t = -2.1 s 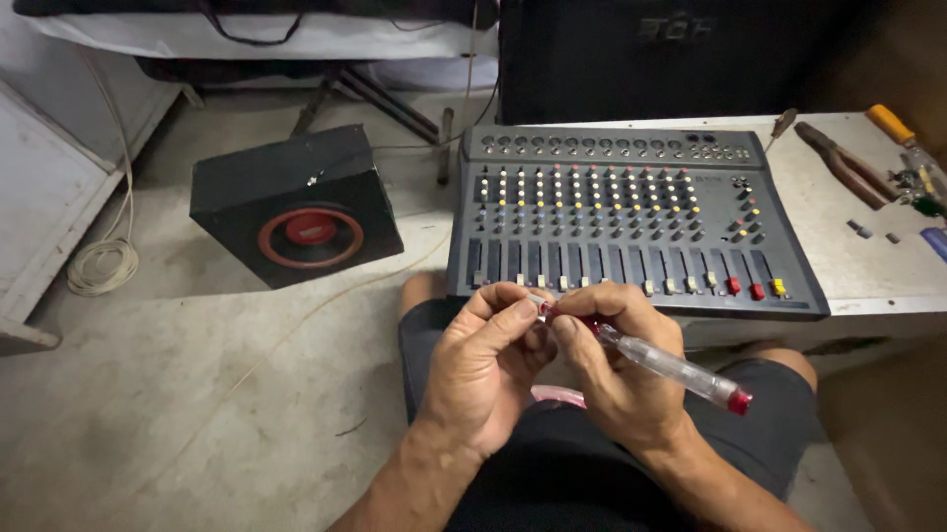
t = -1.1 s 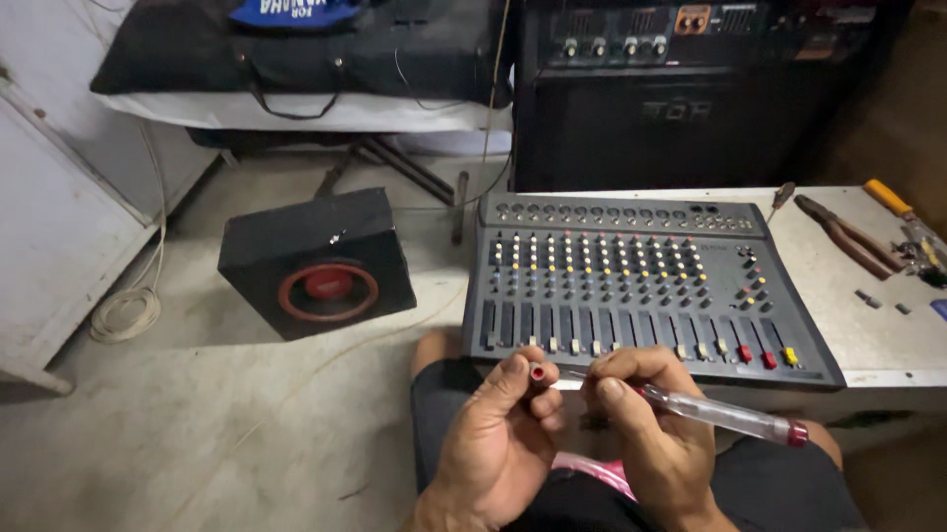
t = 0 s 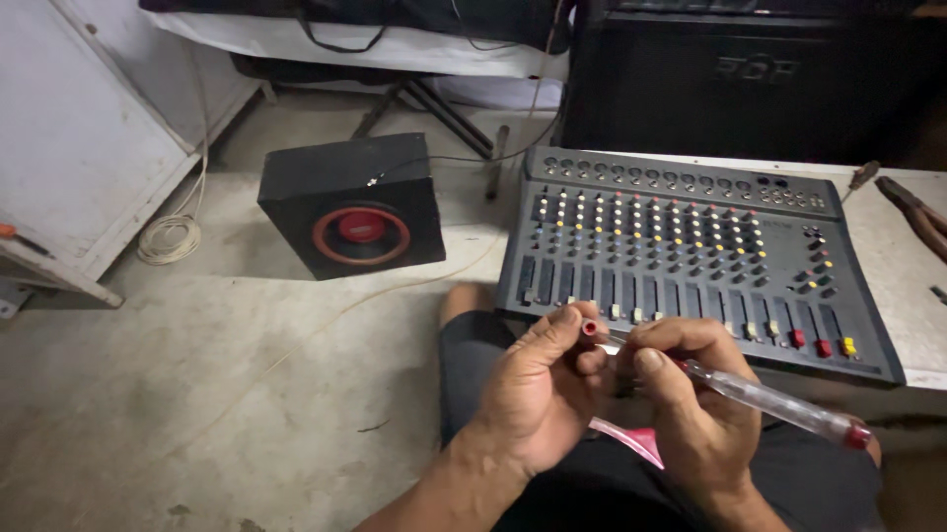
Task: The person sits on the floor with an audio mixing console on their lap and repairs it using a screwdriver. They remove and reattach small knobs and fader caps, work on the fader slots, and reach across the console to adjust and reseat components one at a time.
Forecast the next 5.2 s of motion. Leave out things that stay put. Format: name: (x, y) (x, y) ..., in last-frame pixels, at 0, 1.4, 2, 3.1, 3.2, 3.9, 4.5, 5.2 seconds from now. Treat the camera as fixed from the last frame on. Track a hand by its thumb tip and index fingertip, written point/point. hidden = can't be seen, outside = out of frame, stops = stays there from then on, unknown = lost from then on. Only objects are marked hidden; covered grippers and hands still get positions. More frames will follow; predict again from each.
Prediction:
clear screwdriver with red cap: (755, 395) (711, 410) (718, 402) (731, 383) (736, 381) (737, 373) (717, 376) (687, 380)
small gray and red knob: (590, 328) (592, 345) (599, 339) (606, 338) (609, 337) (608, 340) (598, 350) (576, 352)
left hand: (567, 313)/(586, 314) (571, 335)/(576, 325) (580, 334)/(581, 323) (587, 327)/(589, 321) (590, 328)/(590, 321) (590, 325)/(595, 324) (578, 339)/(588, 356) (566, 359)/(572, 346)
right hand: (648, 359)/(650, 345) (610, 359)/(613, 351) (624, 355)/(622, 345) (641, 345)/(630, 342) (644, 344)/(634, 339) (645, 339)/(635, 339) (634, 348)/(618, 357) (608, 352)/(600, 359)

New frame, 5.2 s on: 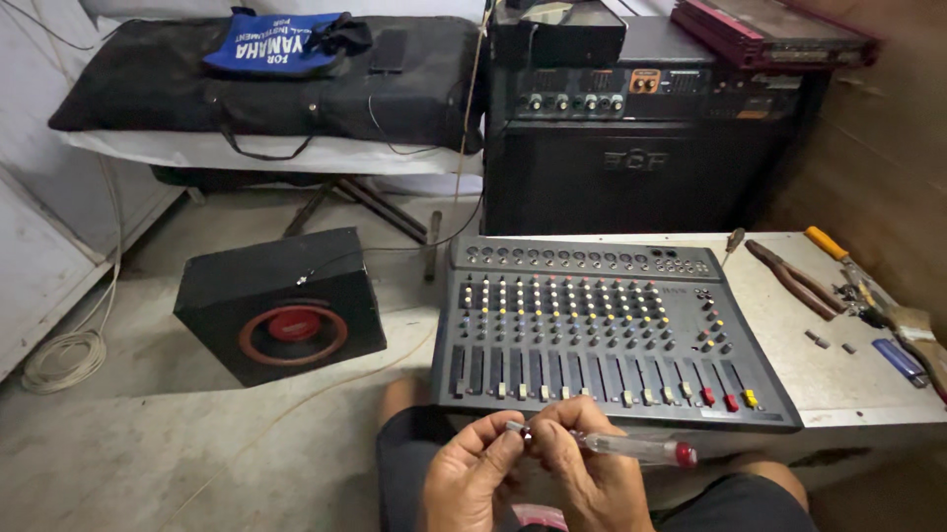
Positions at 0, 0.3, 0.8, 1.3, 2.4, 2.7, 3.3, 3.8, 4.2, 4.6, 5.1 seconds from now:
clear screwdriver with red cap: (621, 445) (606, 449) (593, 429) (643, 385) (641, 435) (636, 432) (652, 426) (647, 398) (658, 394) (598, 483) (588, 499)
small gray and red knob: (519, 430) (511, 430) (509, 424) (502, 419) (512, 417) (517, 420) (530, 418) (547, 426) (513, 422) (507, 423) (523, 426)
left hand: (511, 439)/(516, 423) (510, 442)/(511, 426) (494, 429)/(508, 422) (482, 416)/(503, 422) (489, 415)/(506, 417) (494, 415)/(511, 419) (508, 414)/(523, 421) (531, 430)/(539, 426) (493, 420)/(513, 433) (482, 408)/(520, 426) (494, 419)/(515, 423)
right hand: (546, 427)/(541, 435) (534, 431)/(533, 436) (525, 439)/(522, 428) (578, 405)/(570, 406) (555, 421)/(542, 417) (555, 420)/(548, 428) (571, 411)/(562, 416) (579, 399)/(574, 418) (599, 389)/(587, 403) (538, 429)/(532, 413) (524, 439)/(548, 423)

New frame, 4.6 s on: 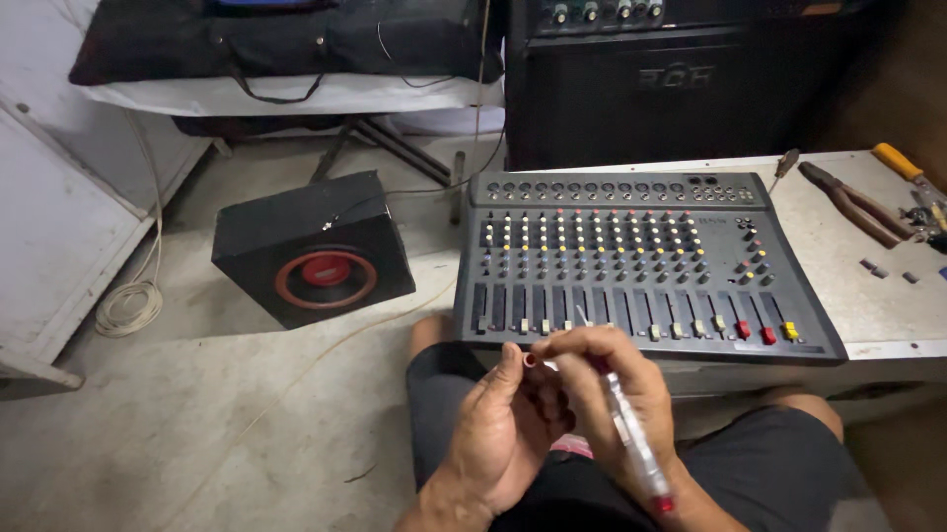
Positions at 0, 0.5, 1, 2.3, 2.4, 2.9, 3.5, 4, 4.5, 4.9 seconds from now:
clear screwdriver with red cap: (623, 415) (612, 430) (609, 444) (621, 435) (621, 435) (615, 435) (612, 436) (615, 437) (617, 433) (618, 429)
small gray and red knob: (530, 359) (546, 362) (538, 378) (528, 372) (528, 371) (528, 371) (529, 382) (532, 382) (535, 376) (539, 375)
left hand: (504, 345)/(544, 362) (517, 356)/(539, 359) (509, 359)/(530, 371) (508, 378)/(507, 362) (506, 378)/(507, 362) (502, 376)/(497, 365) (506, 377)/(505, 366) (505, 372)/(539, 368) stops
right hand: (561, 364)/(555, 349) (547, 374)/(570, 358) (537, 387)/(566, 375) (543, 385)/(562, 371) (544, 385)/(563, 371) (548, 388)/(559, 375) (534, 402)/(556, 378) (537, 401)/(560, 380) (542, 396)/(566, 376) (540, 392)/(566, 373)

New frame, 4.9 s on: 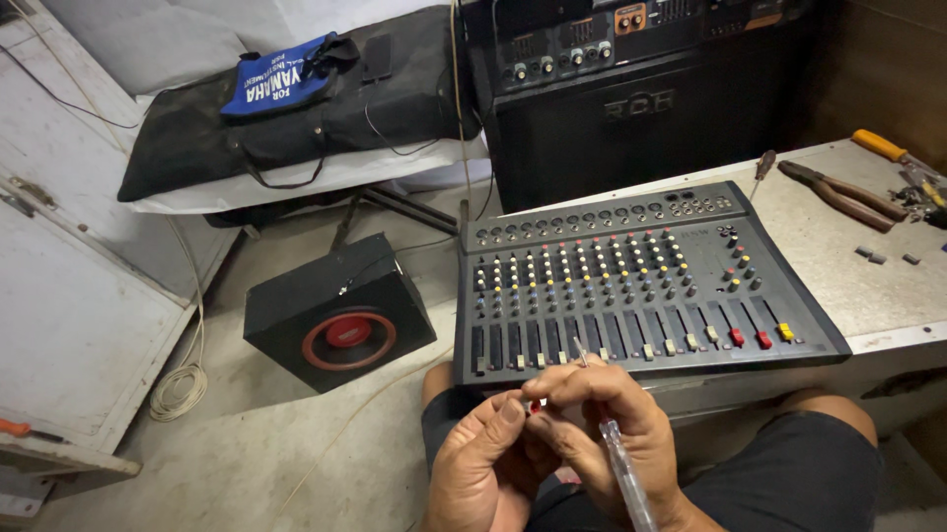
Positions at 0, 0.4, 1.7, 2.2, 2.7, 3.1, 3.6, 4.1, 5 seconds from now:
clear screwdriver with red cap: (617, 449) (617, 450) (613, 451) (600, 458) (601, 453) (604, 451) (604, 453) (619, 444) (623, 387)
left hand: (505, 402)/(538, 396) (505, 400)/(540, 404) (505, 401)/(533, 402) (505, 403)/(522, 405) (496, 404)/(526, 412) (492, 400)/(524, 411) (497, 398)/(532, 408) (509, 400)/(505, 386) (556, 407)/(543, 377)
right hand: (537, 422)/(557, 400) (537, 423)/(557, 404) (540, 423)/(554, 402) (535, 430)/(543, 408) (532, 426)/(543, 407) (539, 420)/(546, 404) (542, 421)/(549, 406) (550, 407)/(557, 392) (562, 375)/(558, 381)

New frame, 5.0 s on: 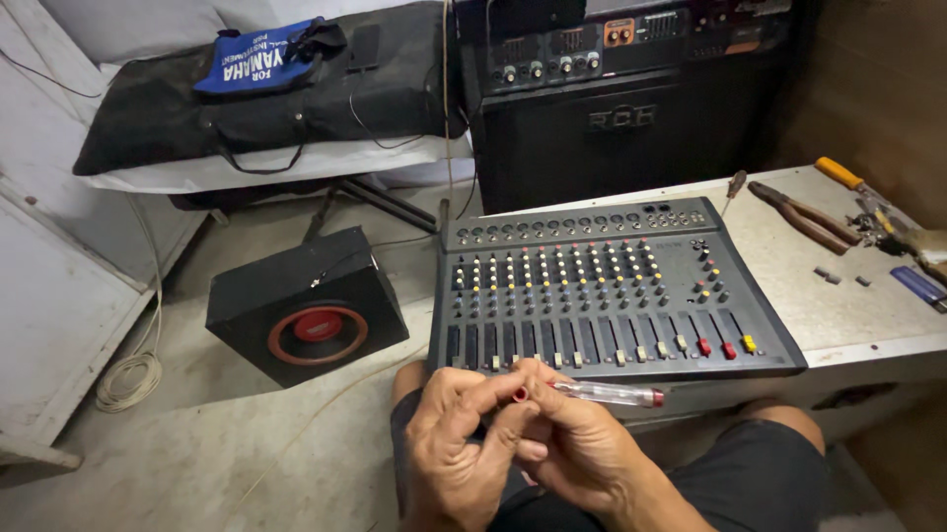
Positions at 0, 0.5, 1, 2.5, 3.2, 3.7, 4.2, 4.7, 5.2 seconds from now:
clear screwdriver with red cap: (595, 392) (622, 401) (613, 394) (622, 378) (629, 373) (636, 368) (639, 366) (640, 365) (651, 401)
small gray and red knob: (521, 395) (554, 414) (551, 416) (559, 389) (566, 383) (573, 374) (576, 371) (575, 372) (542, 370)
left hand: (531, 409)/(519, 379) (574, 424)/(547, 390) (565, 425)/(548, 395) (566, 400)/(549, 376) (572, 394)/(555, 371) (576, 385)/(557, 371) (582, 384)/(562, 369) (580, 384)/(561, 365) (536, 380)/(530, 362)
right hand: (537, 378)/(532, 384) (564, 395)/(559, 397) (569, 405)/(548, 393) (578, 387)/(568, 380) (581, 376)/(585, 373) (591, 371)/(594, 368) (590, 365)/(594, 364) (593, 369)/(590, 362) (566, 377)/(574, 361)

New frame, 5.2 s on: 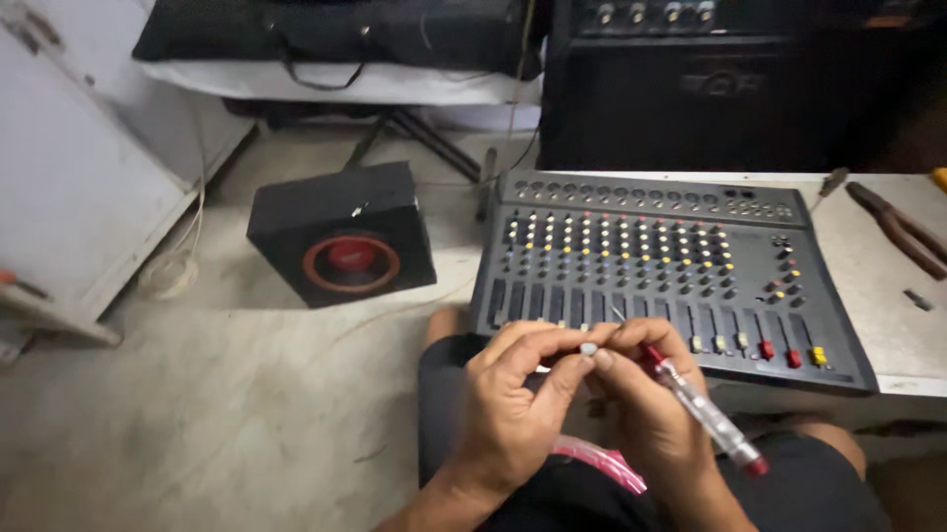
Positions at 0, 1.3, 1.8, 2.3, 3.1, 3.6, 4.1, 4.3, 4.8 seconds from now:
clear screwdriver with red cap: (698, 402) (632, 278) (608, 263) (608, 269) (586, 267) (598, 256) stops
left hand: (585, 359)/(583, 338) (574, 321)/(569, 317) (576, 332)/(574, 329) (575, 314)/(569, 310) (549, 247)/(547, 242) (548, 239)/(544, 237) stops
right hand: (609, 359)/(621, 345) (604, 248)/(609, 243) (583, 240)/(588, 238) (586, 246)/(584, 238) (567, 237)/(568, 232) (574, 227)/(574, 223) stops

